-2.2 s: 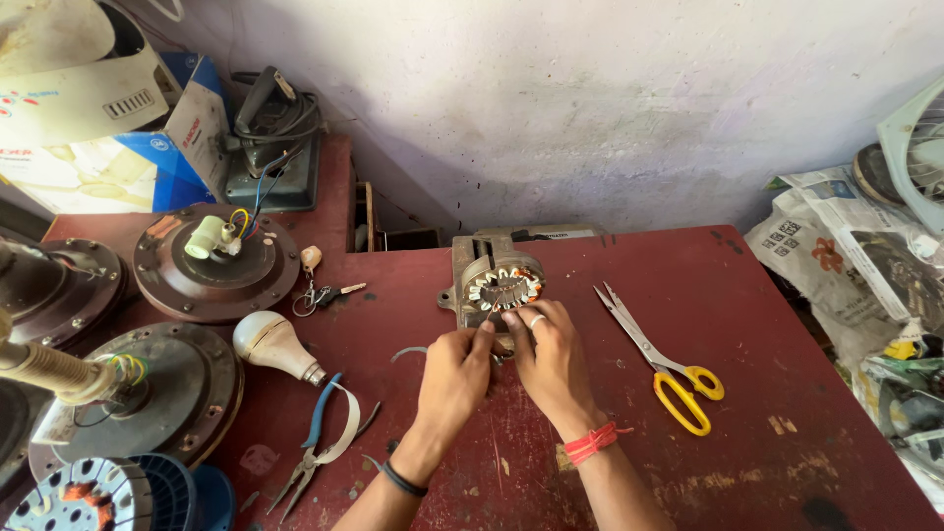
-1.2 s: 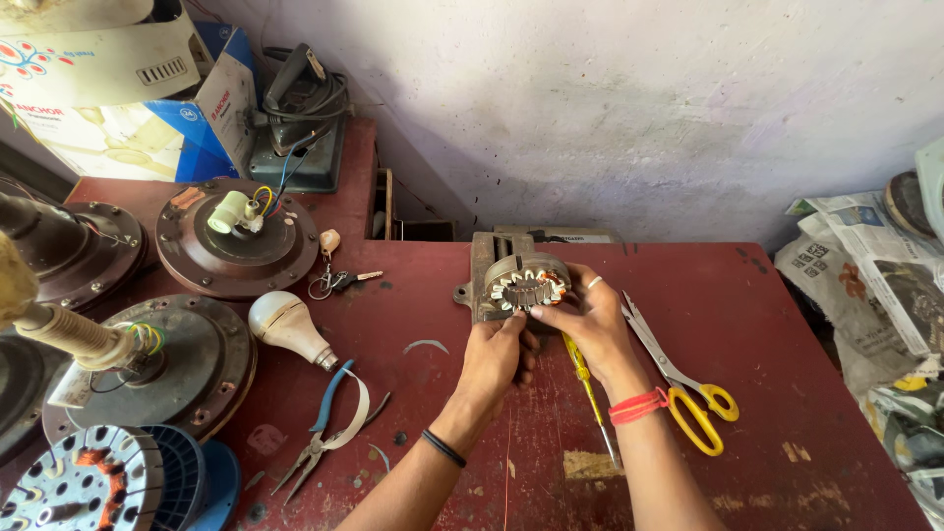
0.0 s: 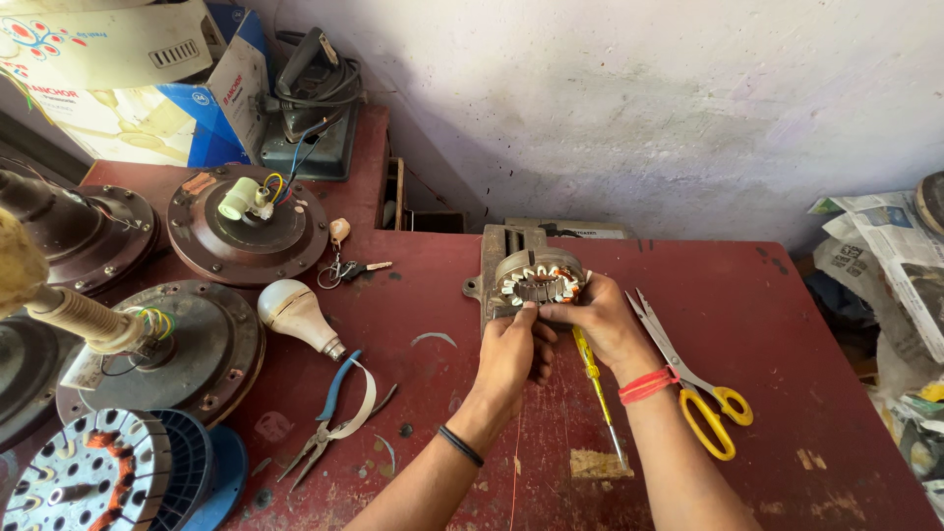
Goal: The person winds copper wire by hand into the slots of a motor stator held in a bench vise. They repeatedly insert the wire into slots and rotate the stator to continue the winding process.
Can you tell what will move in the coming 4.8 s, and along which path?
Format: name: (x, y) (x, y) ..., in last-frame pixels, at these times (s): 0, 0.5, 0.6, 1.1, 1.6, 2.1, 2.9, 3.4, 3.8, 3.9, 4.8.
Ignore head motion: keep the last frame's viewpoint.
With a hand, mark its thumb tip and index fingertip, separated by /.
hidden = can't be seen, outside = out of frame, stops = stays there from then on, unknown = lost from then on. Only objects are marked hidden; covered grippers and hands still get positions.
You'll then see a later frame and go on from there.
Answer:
left hand: (525, 304)/(546, 338) (526, 312)/(542, 348) (525, 312)/(539, 348) (526, 304)/(545, 337) (522, 304)/(545, 341) (534, 302)/(549, 343) (539, 307)/(544, 346) (537, 313)/(536, 350) (534, 303)/(546, 349) (535, 304)/(546, 350) (544, 313)/(540, 354)

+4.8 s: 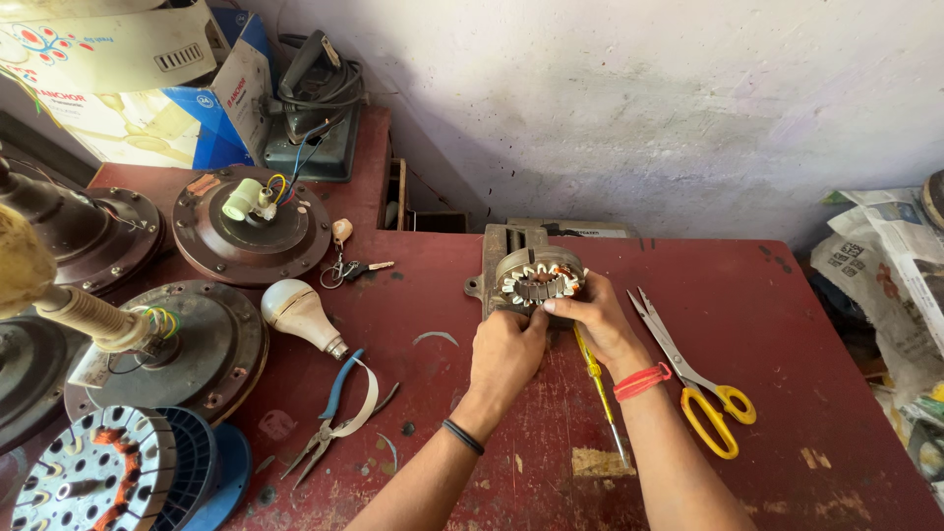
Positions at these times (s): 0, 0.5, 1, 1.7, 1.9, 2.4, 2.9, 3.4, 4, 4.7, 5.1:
thin copper wire: (540, 308) (534, 316) (520, 337) hidden hidden hidden (490, 355) stops
left hand: (542, 310)/(539, 350) (531, 318)/(531, 358) (517, 345)/(512, 372) (520, 318)/(490, 288) (538, 304)/(517, 263) (538, 307)/(520, 271) (535, 311)/(531, 283) (536, 311)/(537, 285) (538, 309)/(536, 285) (544, 314)/(532, 268) (541, 308)/(535, 266)
right hand: (550, 306)/(546, 279) (543, 312)/(543, 287) (546, 311)/(543, 286) (543, 313)/(539, 287) (544, 314)/(541, 291) (553, 303)/(556, 282) (553, 306)/(557, 285) (556, 306)/(556, 284) (555, 307)/(555, 292) (564, 341)/(577, 328) (517, 354)/(521, 349)

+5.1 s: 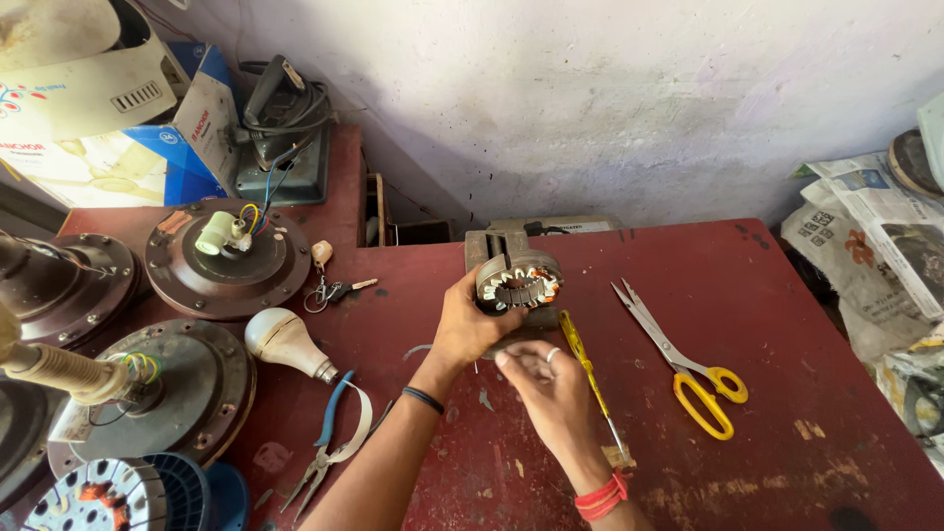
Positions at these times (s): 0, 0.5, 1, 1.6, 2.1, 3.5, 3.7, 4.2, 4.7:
thin copper wire: (476, 366) (499, 360) (509, 447) (487, 404) (471, 372) (509, 338) (511, 318) (517, 313) (520, 316)
left hand: (523, 313)/(514, 271) (524, 316)/(516, 275) (523, 318)/(513, 274) (523, 328)/(507, 270) (486, 398)/(468, 361) (520, 340)/(523, 381) (505, 313)/(509, 355) (509, 311)/(504, 325) (514, 316)/(507, 333)
right hand: (504, 361)/(509, 355) (501, 366)/(497, 364) outside (619, 427)/(612, 395) (521, 346)/(516, 310) (507, 334)/(509, 322) (520, 327)/(525, 319) (529, 320)/(535, 316) (532, 322)/(557, 300)

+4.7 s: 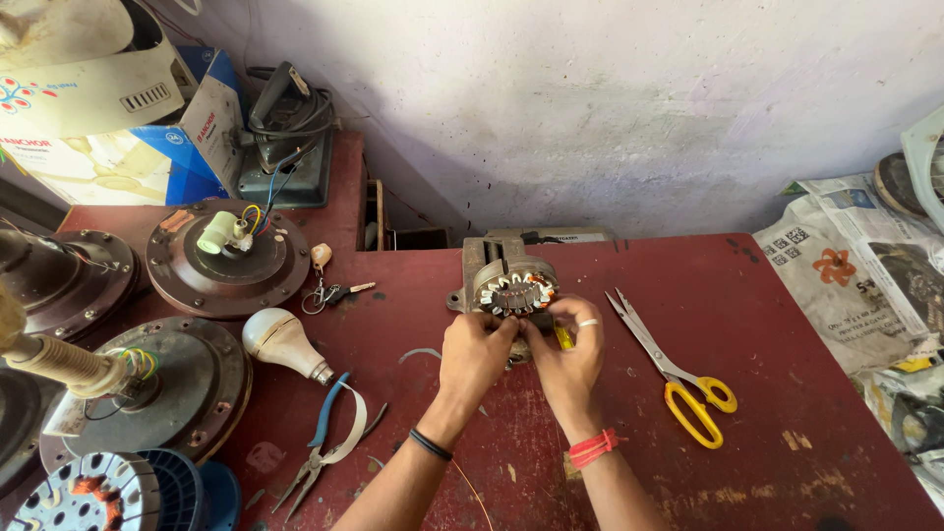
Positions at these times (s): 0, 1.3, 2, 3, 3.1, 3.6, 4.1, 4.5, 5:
thin copper wire: (518, 319) (511, 321) (512, 324) (510, 315) (509, 319) (508, 328) (481, 503) stops
left hand: (512, 317)/(505, 334) (508, 325)/(506, 354) (512, 328)/(507, 356) (510, 318)/(509, 353) (511, 323)/(509, 355) (511, 334)/(504, 360) (512, 322)/(496, 261) (513, 318)/(505, 272) (512, 322)/(509, 290)
right hand: (529, 324)/(554, 303) (519, 327)/(515, 292) (525, 320)/(518, 291) (528, 316)/(520, 296) stops

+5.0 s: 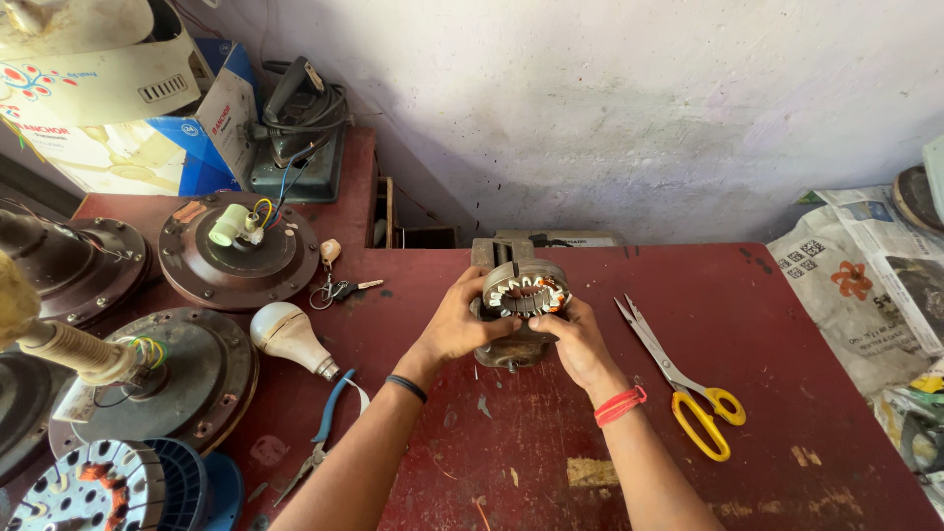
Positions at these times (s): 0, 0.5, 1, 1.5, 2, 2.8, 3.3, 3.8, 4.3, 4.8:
thin copper wire: (479, 509) (479, 509) (479, 509) (501, 331) (492, 355) (509, 333) (506, 342) (482, 502) stops
left hand: (517, 327)/(516, 294) (516, 324)/(511, 292) (505, 338)/(470, 310) (501, 334)/(528, 361) (500, 357)/(502, 385) (507, 335)/(506, 361) (498, 364)/(497, 375) (523, 316)/(507, 272) (519, 318)/(508, 284) (523, 322)/(517, 298)

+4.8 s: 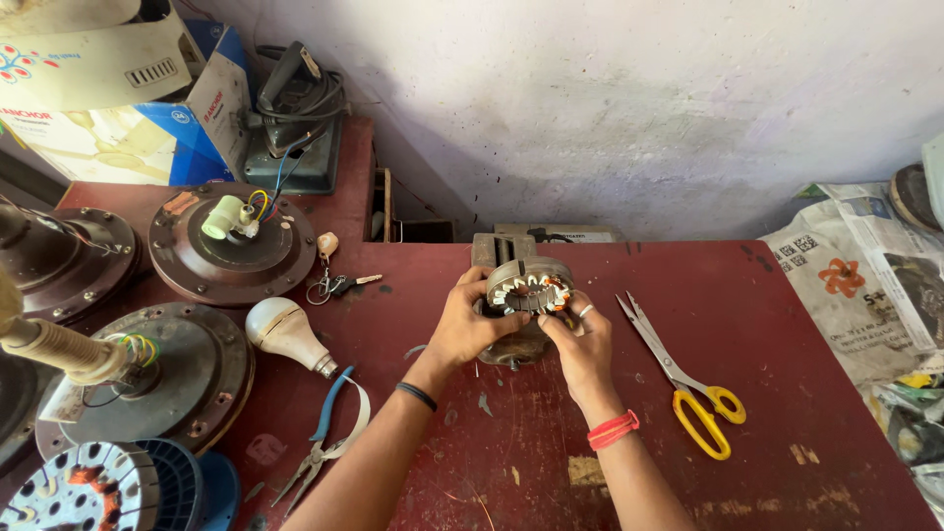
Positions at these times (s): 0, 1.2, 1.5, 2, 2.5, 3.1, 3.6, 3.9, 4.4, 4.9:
thin copper wire: (484, 509) (515, 378) (503, 389) (520, 404) stops
left hand: (525, 320)/(519, 296) (524, 322)/(517, 299) (526, 324)/(519, 297) (524, 320)/(520, 273) (524, 320)/(517, 273) (520, 318)/(520, 280) (520, 316)/(516, 274) (518, 314)/(508, 276) (515, 318)/(514, 276) (521, 318)/(517, 277)
right hand: (542, 318)/(544, 298) (513, 386)/(497, 386) (503, 402)/(496, 398) (543, 313)/(560, 284) (541, 316)/(557, 287) (543, 315)/(558, 288) (544, 316)/(559, 289) (544, 316)/(559, 289) (539, 317)/(554, 272) (537, 314)/(543, 268)

